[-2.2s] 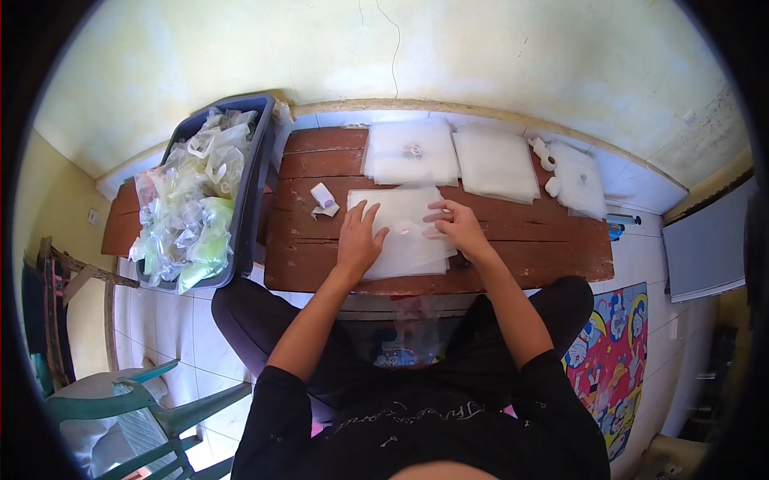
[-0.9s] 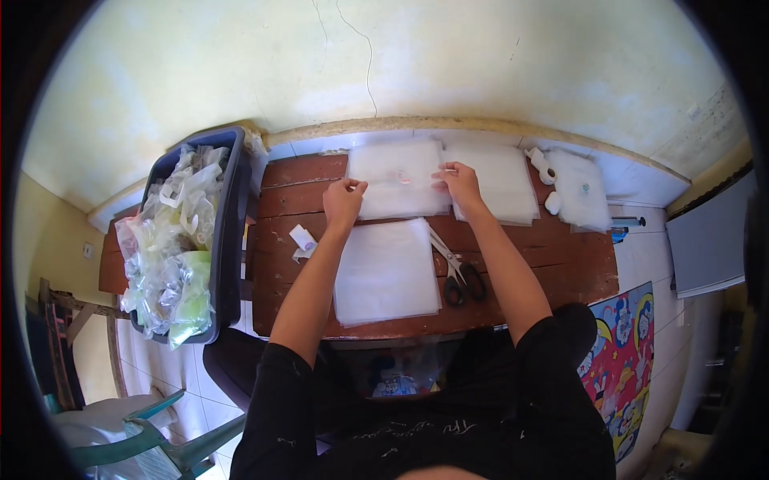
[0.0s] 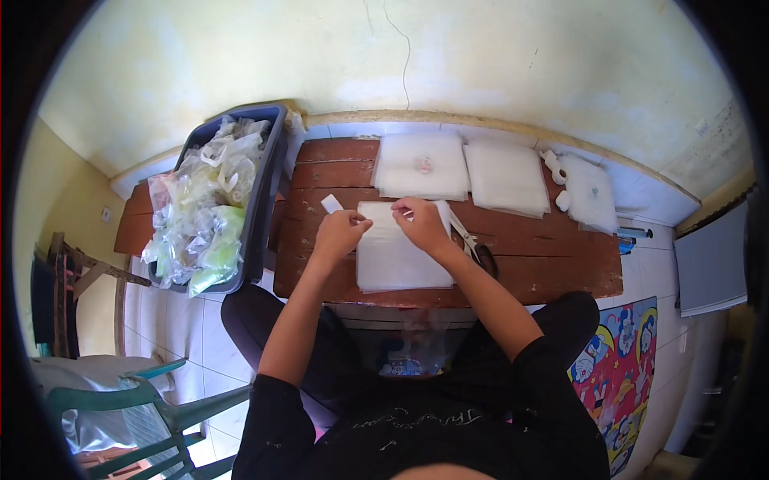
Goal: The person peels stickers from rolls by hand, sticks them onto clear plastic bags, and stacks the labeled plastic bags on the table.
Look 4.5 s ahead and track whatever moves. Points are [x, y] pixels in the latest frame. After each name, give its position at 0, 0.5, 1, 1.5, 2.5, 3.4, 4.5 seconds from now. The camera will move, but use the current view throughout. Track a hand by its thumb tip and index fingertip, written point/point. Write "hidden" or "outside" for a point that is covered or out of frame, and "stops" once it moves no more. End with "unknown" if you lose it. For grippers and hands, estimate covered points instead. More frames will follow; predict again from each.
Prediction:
white sticker roll: [332, 205] [333, 208] [341, 211] [368, 213] [420, 249] [418, 252] [411, 252]
round purple sticker: hidden hidden hidden [369, 220] [420, 249] stops
left hand: [369, 223]/[362, 221] [337, 217]/[326, 211] [345, 217]/[337, 209] [363, 213]/[360, 204] [420, 256]/[416, 244] [413, 250]/[421, 250] [413, 251]/[412, 247]
right hand: [396, 214]/[396, 208] [345, 217]/[343, 199] [351, 221]/[346, 202] [376, 222]/[376, 202] [427, 250]/[425, 245] [423, 253]/[423, 241] [425, 246]/[424, 248]

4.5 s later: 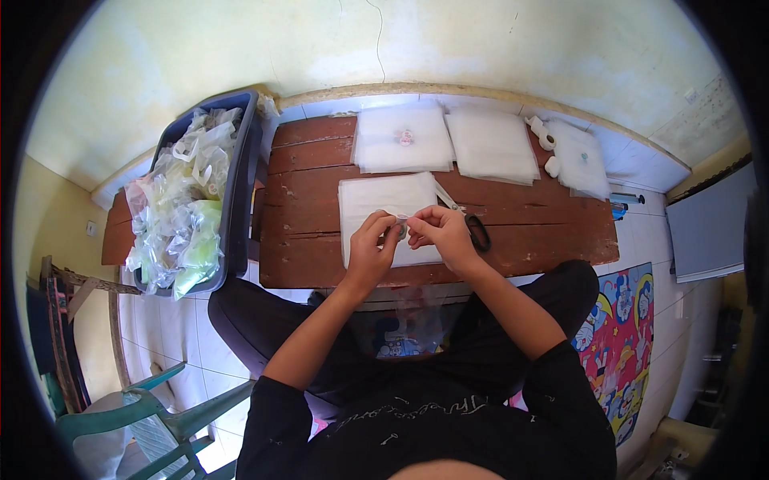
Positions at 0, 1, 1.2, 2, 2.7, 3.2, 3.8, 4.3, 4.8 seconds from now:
white sticker roll: [398, 228] [339, 187] [321, 192] [310, 193] stops
round purple sticker: [404, 223] [401, 214] [380, 213] [383, 215] [394, 225] [406, 213] [394, 220] stops
left hand: [399, 226]/[398, 222] [340, 202]/[341, 190] [322, 201]/[316, 187] [380, 213]/[379, 215] [387, 222]/[389, 223] [376, 236]/[379, 218] [377, 237]/[386, 220] stops
right hand: [412, 221]/[410, 222] [411, 216]/[405, 219] [391, 225]/[383, 218] [394, 232]/[385, 220] [398, 224]/[399, 230] [410, 210]/[411, 217] [396, 217]/[398, 224] [392, 216]/[400, 224] [398, 228]/[402, 215]

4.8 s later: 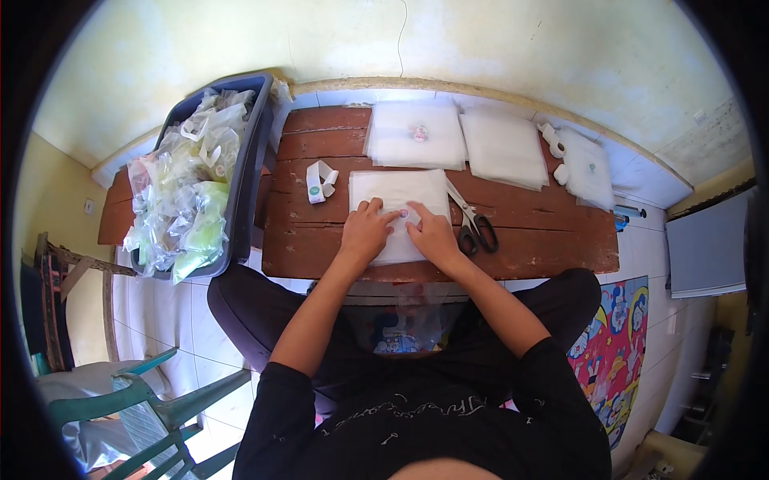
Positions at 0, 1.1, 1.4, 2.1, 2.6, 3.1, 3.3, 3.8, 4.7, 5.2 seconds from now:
white sticker roll: [320, 182] [320, 182] [320, 182] [320, 182] [320, 182] [323, 176] [319, 182] [327, 179] [422, 215] [422, 210]
clear plastic bag: [399, 215] [412, 211] [431, 182] [417, 134] stops
round purple sticker: [404, 212] [414, 209] [427, 178] [420, 133] stops
round green sticker: [315, 190] [315, 190] [315, 190] [315, 190] [315, 190] [314, 191] [314, 191] [324, 186] [420, 216] [420, 208]
left hand: [390, 229]/[401, 213] [398, 224]/[397, 204] [393, 193]/[379, 181] [385, 150]/[378, 138] [381, 154]/[373, 145] [330, 181]/[322, 173] [309, 195]/[295, 181] [329, 193]/[320, 181] [422, 226]/[421, 221] [414, 219]/[416, 217]
right hand: [409, 223]/[413, 211] [451, 196]/[454, 187] [467, 161]/[462, 165] [458, 127]/[455, 130] [448, 139]/[454, 132] [372, 178]/[372, 175] [336, 194]/[334, 185] [330, 191]/[330, 177] [428, 215]/[427, 217] [428, 217]/[429, 207]

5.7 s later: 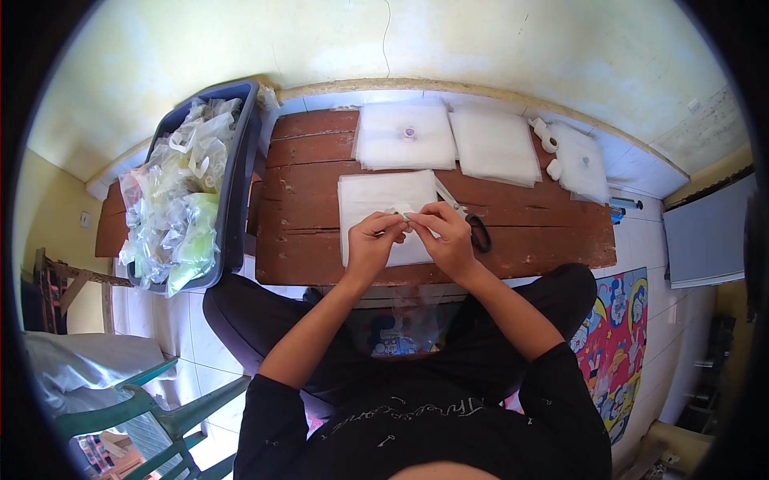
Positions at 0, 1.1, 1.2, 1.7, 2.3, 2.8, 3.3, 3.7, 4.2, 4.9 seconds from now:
white sticker roll: [404, 222] [315, 184] [310, 188] stops
round green sticker: [405, 217] [388, 207] [390, 207] [389, 209] [384, 214] [405, 209] [393, 219] stops
left hand: [402, 224]/[405, 218] [314, 199]/[304, 186] [312, 199]/[300, 184] [362, 202]/[357, 193] [380, 213]/[377, 206] [381, 218]/[379, 205] [378, 234]/[384, 218] [378, 235]/[388, 221] [380, 234]/[389, 220] [382, 234]/[384, 215]
right hand: [415, 225]/[412, 213] [397, 230]/[397, 208] [399, 231]/[399, 208] [402, 231]/[399, 214] [400, 230]/[398, 218] [410, 210]/[409, 212] [401, 217]/[399, 222] [397, 220]/[397, 222] [399, 221]/[404, 215] [423, 219]/[434, 192]

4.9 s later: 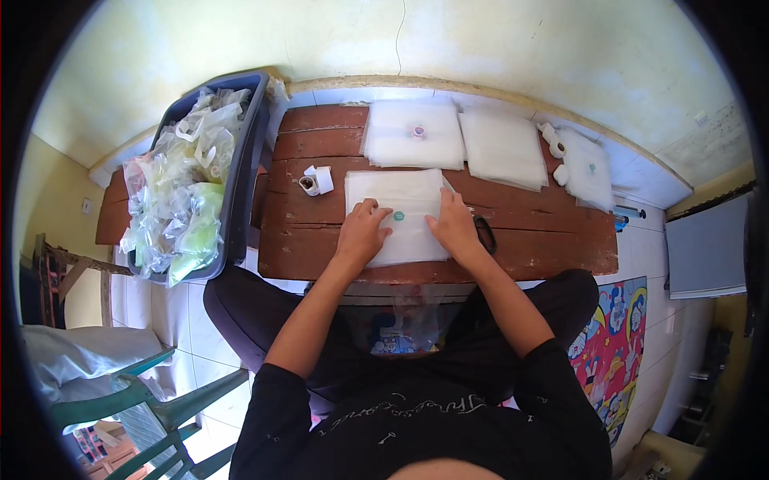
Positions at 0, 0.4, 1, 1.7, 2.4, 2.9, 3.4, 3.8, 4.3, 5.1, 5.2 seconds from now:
clear plastic bag: [396, 216] [398, 216] [397, 215] [400, 214] [403, 216] [410, 205] [446, 188] [427, 181] [418, 131] stops
round green sticker: [398, 216] [398, 216] [397, 213] [400, 212] [402, 215] [407, 205] [442, 186] [428, 170] [421, 129] stops
left hand: [388, 231]/[391, 212] [388, 224]/[388, 217] [388, 217]/[385, 214] [387, 222]/[379, 196] [392, 222]/[393, 217] [397, 217]/[397, 199] [393, 195]/[401, 190] [395, 176]/[391, 159] [384, 141]/[373, 120] [443, 216]/[436, 222] [445, 237]/[443, 244]
right hand: [429, 218]/[442, 192] [435, 218]/[445, 199] [431, 219]/[447, 200] [439, 210]/[441, 197] [433, 203]/[450, 186] [443, 187]/[447, 172] [483, 177]/[486, 164] [468, 164]/[465, 156] [453, 123]/[452, 117] [439, 176]/[443, 178] [435, 210]/[439, 211]

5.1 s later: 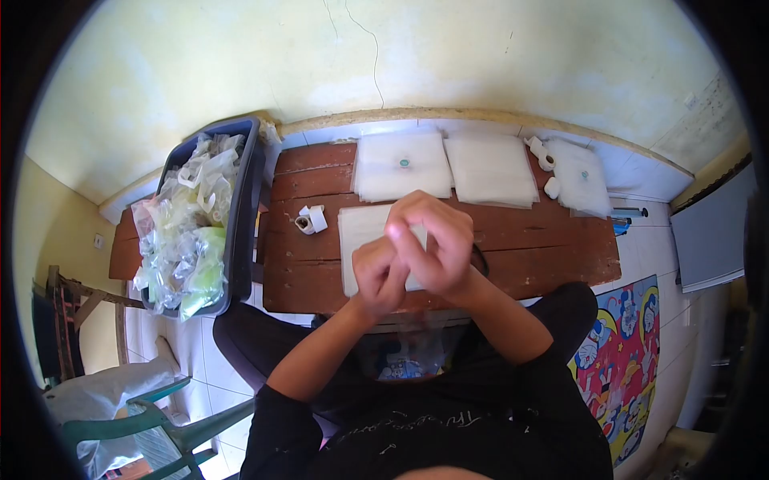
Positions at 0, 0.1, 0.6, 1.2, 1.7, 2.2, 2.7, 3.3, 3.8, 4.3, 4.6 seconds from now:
white sticker roll: [310, 221] [310, 221] [310, 222] [317, 214] [342, 223] [386, 246] [392, 248] [402, 255] [394, 256] [395, 257] [389, 244]
left hand: [413, 252]/[409, 258] [413, 273]/[413, 279] [311, 238]/[306, 225] [318, 233]/[308, 224] [349, 240]/[334, 235] [384, 251]/[383, 248] [392, 258]/[384, 239] [398, 262]/[399, 254] [389, 257]/[392, 255] [393, 258]/[393, 253] [388, 255]/[390, 249]
right hand: [395, 220]/[401, 220] [389, 253]/[395, 253] [341, 247]/[338, 236] [320, 238]/[313, 221] [347, 228]/[348, 221] [397, 242]/[396, 228] [400, 254]/[402, 237] [407, 245]/[407, 241] [398, 259]/[394, 248] [400, 255]/[399, 247] [402, 251]/[398, 244]

